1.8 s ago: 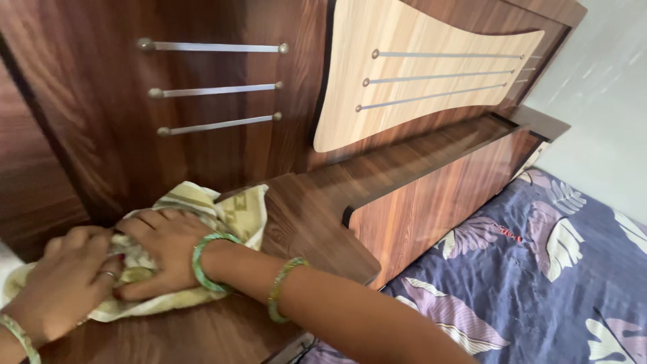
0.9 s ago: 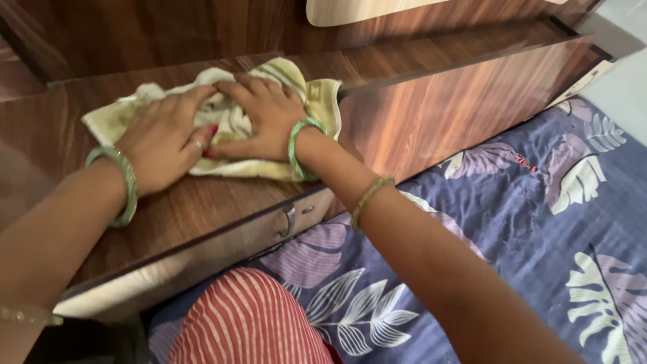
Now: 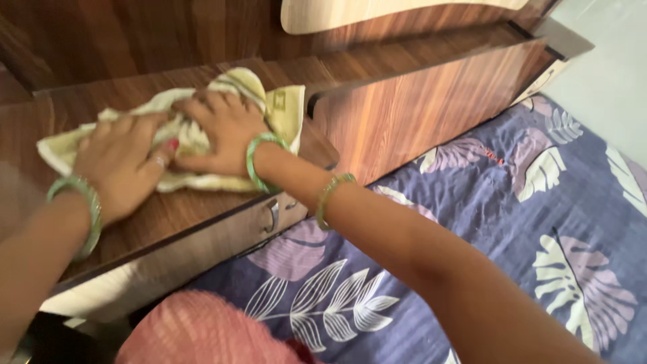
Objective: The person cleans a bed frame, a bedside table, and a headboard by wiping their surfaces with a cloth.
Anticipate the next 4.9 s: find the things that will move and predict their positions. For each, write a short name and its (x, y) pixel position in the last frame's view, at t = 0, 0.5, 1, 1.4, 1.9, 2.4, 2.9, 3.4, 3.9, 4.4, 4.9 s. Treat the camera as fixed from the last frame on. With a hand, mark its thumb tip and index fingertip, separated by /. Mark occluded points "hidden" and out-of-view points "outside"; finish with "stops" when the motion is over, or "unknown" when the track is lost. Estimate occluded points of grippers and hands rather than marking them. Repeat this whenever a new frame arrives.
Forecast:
cream and yellow-green cloth: (187, 136) (179, 117) (188, 134) (150, 163) (112, 132) outside outside outside (169, 32) (210, 98) (193, 90)
left hand: (166, 151)/(162, 118) (158, 128)/(153, 103) (167, 146)/(156, 117) (129, 187)/(114, 146) (67, 131)/(46, 89) unknown
right hand: (180, 164)/(178, 104) (165, 148)/(158, 93) (178, 167)/(166, 105) (151, 203)/(125, 135) (92, 143)/(58, 77) unknown

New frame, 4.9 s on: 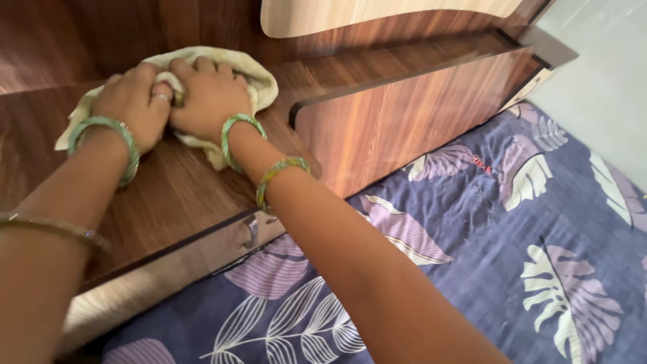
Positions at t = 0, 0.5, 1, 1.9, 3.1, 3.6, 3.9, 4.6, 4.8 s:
cream and yellow-green cloth: (177, 96) (183, 101) (172, 103) (162, 104) (95, 160) (64, 128) (40, 185) outside outside
left hand: (166, 86)/(162, 74) (149, 80)/(144, 82) (148, 91)/(146, 80) (145, 92)/(139, 87) (68, 173)/(74, 141) (40, 131)/(39, 114) (13, 203)/(1, 183) outside outside
right hand: (170, 103)/(175, 67) (154, 112)/(164, 69) (154, 109)/(164, 68) (146, 116)/(157, 79) (84, 196)/(84, 130) (38, 147)/(50, 98) (18, 213)/(24, 156) outside outside

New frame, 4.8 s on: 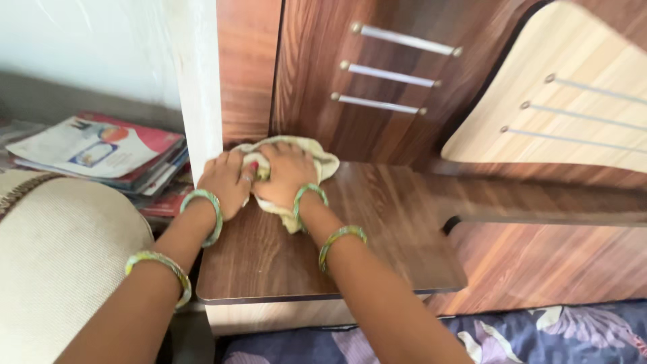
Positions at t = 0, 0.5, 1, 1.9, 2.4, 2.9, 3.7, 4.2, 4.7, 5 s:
cream and yellow-green cloth: (271, 174) (311, 196) (318, 180) (356, 184) (347, 180) (332, 196) (298, 207) (266, 175) (270, 168) (307, 214)
left hand: (251, 168)/(243, 157) (304, 200)/(292, 192) (308, 176)/(301, 166) (350, 175)/(342, 168) (346, 173)/(336, 160) (326, 176)/(318, 174) (291, 209)/(283, 192) (252, 164)/(239, 149) (244, 155)/(233, 153) (302, 234)/(296, 204)
right hand: (251, 186)/(258, 151) (311, 218)/(315, 178) (310, 192)/(320, 164) (348, 186)/(365, 162) (341, 181)/(358, 156) (317, 209)/(339, 174) (288, 222)/(307, 188) (241, 198)/(249, 144) (242, 183)/(249, 141) (308, 256)/(316, 199)

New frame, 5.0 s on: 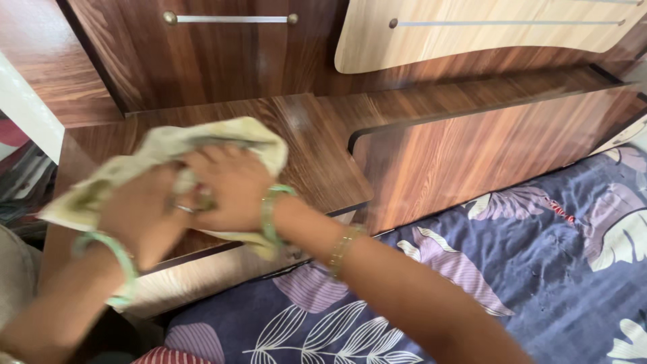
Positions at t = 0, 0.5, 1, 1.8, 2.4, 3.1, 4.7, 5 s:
cream and yellow-green cloth: (182, 177) (260, 121) (152, 139) (226, 114) (213, 131) (188, 138) outside outside
left hand: (185, 200)/(173, 169) (264, 115)/(253, 99) (127, 142)/(128, 143) (200, 89)/(182, 96) (205, 115)/(193, 111) (200, 124)/(193, 113) outside outside
right hand: (192, 223)/(185, 157) (250, 138)/(262, 95) (140, 174)/(153, 109) (212, 112)/(240, 87) (240, 90)/(257, 80) (219, 92)/(243, 86) unknown

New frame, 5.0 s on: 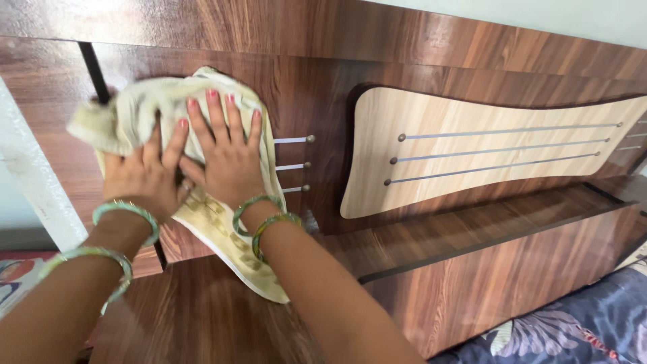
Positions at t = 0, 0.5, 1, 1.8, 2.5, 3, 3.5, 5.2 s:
cream and yellow-green cloth: (187, 162) (220, 251) outside (245, 32) (78, 7) (106, 211) (48, 63) (99, 167)
left hand: (200, 181)/(184, 118) (163, 237)/(164, 233) outside outside outside (51, 240)/(41, 224) outside (90, 173)/(65, 130)
right hand: (181, 160)/(194, 104) (233, 290)/(240, 254) outside outside outside (57, 227)/(31, 211) outside unknown

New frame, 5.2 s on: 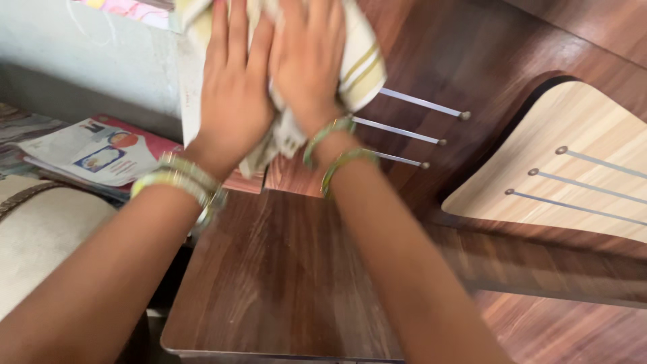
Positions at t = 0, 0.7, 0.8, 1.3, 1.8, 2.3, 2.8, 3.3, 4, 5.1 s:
cream and yellow-green cloth: (275, 71) (307, 250) (336, 274) (343, 257) (340, 251) (321, 296) (329, 238) (324, 293) (380, 254) (335, 290)
left hand: (264, 75)/(263, 20) (288, 266)/(289, 226) (312, 273)/(315, 229) (342, 228)/(347, 219) (338, 219)/(338, 211) (321, 260)/(321, 250) (325, 202)/(321, 198) (319, 256)/(313, 246) (379, 224)/(376, 220) (338, 255)/(326, 242)

